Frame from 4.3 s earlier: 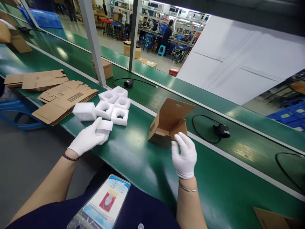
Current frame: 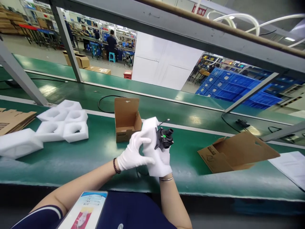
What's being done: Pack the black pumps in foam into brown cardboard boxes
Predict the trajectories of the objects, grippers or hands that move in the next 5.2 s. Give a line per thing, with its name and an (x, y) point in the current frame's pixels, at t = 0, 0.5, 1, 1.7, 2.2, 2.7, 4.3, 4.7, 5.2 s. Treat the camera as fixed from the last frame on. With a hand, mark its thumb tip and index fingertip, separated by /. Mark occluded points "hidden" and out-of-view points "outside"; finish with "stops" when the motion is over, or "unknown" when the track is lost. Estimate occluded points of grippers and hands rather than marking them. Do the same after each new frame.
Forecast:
brown cardboard box: (127, 122) (127, 122) (127, 122) (127, 122) (127, 122) (127, 122) (127, 122) (130, 124) (133, 126)
white foam insert: (153, 148) (152, 155) (138, 140) (137, 135) (137, 136) hidden (125, 141) (128, 116) (130, 119)
black pump with cable: (165, 138) (147, 141) (142, 140) (142, 138) (141, 137) (130, 131) (131, 137) (126, 115) (127, 118)
left hand: (153, 163)/(150, 139) (148, 170)/(142, 125) (150, 154)/(134, 129) (142, 141)/(135, 126) (145, 145)/(133, 128) unknown

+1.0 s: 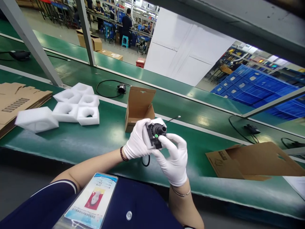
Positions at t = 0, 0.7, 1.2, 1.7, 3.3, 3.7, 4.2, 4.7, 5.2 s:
brown cardboard box: (139, 111) (139, 111) (139, 111) (139, 111) (139, 111) (142, 116) (145, 118) (146, 117) (148, 115)
white foam insert: (152, 134) (152, 129) (152, 129) hidden (140, 133) (141, 107) (143, 111) hidden hidden
black pump with cable: (157, 134) (157, 133) (156, 132) (144, 123) (147, 130) (139, 106) (140, 109) (142, 111) (142, 113)
left hand: (163, 150)/(149, 122) (157, 135)/(152, 120) (159, 140)/(149, 120) unknown
right hand: (154, 150)/(161, 138) (155, 142)/(157, 139) (156, 142)/(160, 138) (166, 154)/(165, 146) (146, 138)/(150, 116) (137, 113)/(143, 103) (141, 116)/(148, 109) (141, 120)/(146, 110) (143, 122)/(146, 117)

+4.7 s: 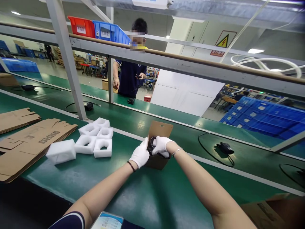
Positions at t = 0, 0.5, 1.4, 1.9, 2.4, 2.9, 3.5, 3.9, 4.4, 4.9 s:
brown cardboard box: (158, 151) (160, 149) (161, 148) (161, 149) (158, 156) (158, 154) (156, 156) (154, 154) (154, 150) (145, 140)
left hand: (146, 151)/(147, 138) (148, 153)/(149, 138) (153, 153)/(152, 141) (157, 160)/(159, 159) (152, 150)/(146, 138) (148, 157)/(148, 149) (151, 161)/(147, 153) (150, 160)/(146, 152) (150, 158)/(146, 151) (143, 152)/(133, 141)
right hand: (153, 155)/(156, 143) (154, 156)/(157, 150) (145, 151)/(149, 148) (167, 147)/(170, 138) (163, 159)/(162, 149) (158, 162)/(159, 157) (152, 159)/(151, 159) (151, 160)/(150, 158) (152, 158)/(150, 156) (143, 154)/(154, 147)

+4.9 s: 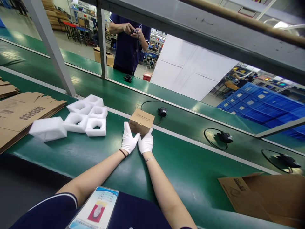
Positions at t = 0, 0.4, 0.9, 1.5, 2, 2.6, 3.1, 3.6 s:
brown cardboard box: (142, 122) (77, 89) stops
stack of flat cardboard box blanks: (25, 116) (25, 116) (25, 116) (25, 116) (17, 115) outside outside (179, 152)
left hand: (139, 133)/(129, 122) (134, 129)/(130, 121) (126, 124)/(124, 114) (26, 150)/outside (20, 146)/outside outside (9, 133)/outside (132, 167)/(134, 143)
right hand: (139, 135)/(150, 128) (131, 116)/(132, 116) (131, 125)/(134, 122) (139, 133)/(142, 129) (139, 133)/(142, 129) (139, 133)/(141, 129) (137, 128)/(139, 123) (210, 151)/(207, 144)

